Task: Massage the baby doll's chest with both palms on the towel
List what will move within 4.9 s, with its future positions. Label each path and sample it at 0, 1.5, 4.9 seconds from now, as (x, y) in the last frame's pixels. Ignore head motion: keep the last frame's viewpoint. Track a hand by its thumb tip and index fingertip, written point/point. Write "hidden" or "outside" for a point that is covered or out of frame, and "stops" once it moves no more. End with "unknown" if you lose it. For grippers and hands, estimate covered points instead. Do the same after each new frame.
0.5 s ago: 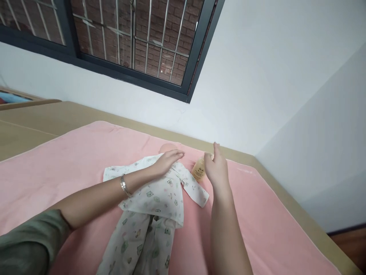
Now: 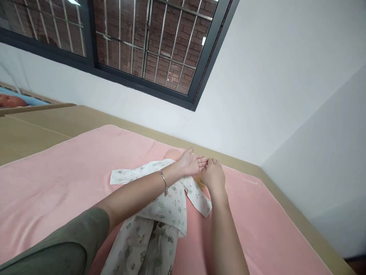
left hand: (194, 148)/(204, 156) (172, 153)/(184, 154) unknown
right hand: (207, 167)/(207, 160) (195, 164)/(205, 163) (153, 171)/(154, 154)

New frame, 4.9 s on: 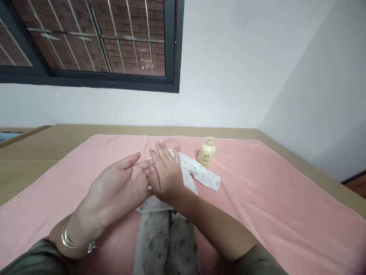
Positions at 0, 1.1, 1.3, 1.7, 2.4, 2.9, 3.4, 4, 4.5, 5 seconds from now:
baby doll in white patterned pajamas: (169, 196) (168, 191) (168, 189) (167, 191) (168, 188) (170, 187) (171, 188) stops
right hand: (149, 167)/(146, 150) (161, 177)/(162, 161) (161, 167)/(160, 156) (159, 173)/(159, 158) (168, 163)/(172, 154) (171, 154)/(178, 155) (171, 153)/(179, 154) (172, 154)/(178, 157) stops

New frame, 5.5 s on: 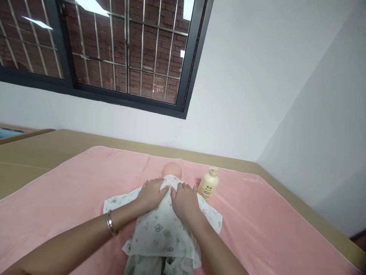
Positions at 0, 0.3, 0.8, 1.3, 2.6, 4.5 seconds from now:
left hand: (167, 185)/(165, 183) (167, 189)/(165, 183) (166, 186)/(164, 183) (168, 186)/(165, 185) (166, 192)/(165, 183) (168, 188)/(166, 184)
right hand: (173, 186)/(178, 185) (173, 185)/(177, 183) (172, 188)/(175, 188) (172, 190)/(177, 192) (173, 186)/(177, 184) (172, 194)/(177, 196)

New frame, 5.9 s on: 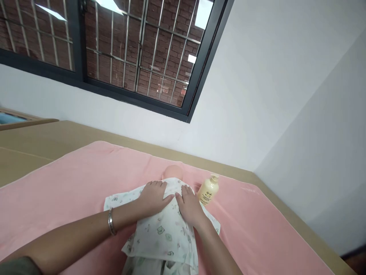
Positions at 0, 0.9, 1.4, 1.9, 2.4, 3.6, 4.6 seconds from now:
left hand: (170, 193)/(166, 189) (168, 192)/(162, 189) (170, 192)/(163, 191) (169, 193)/(163, 191) (169, 193)/(164, 191) (167, 188)/(160, 187) (162, 188)/(164, 180)
right hand: (176, 191)/(180, 185) (177, 190)/(178, 187) (178, 190)/(178, 188) (179, 190)/(179, 187) (178, 190)/(179, 187) (175, 196)/(177, 189) (170, 197)/(169, 185)

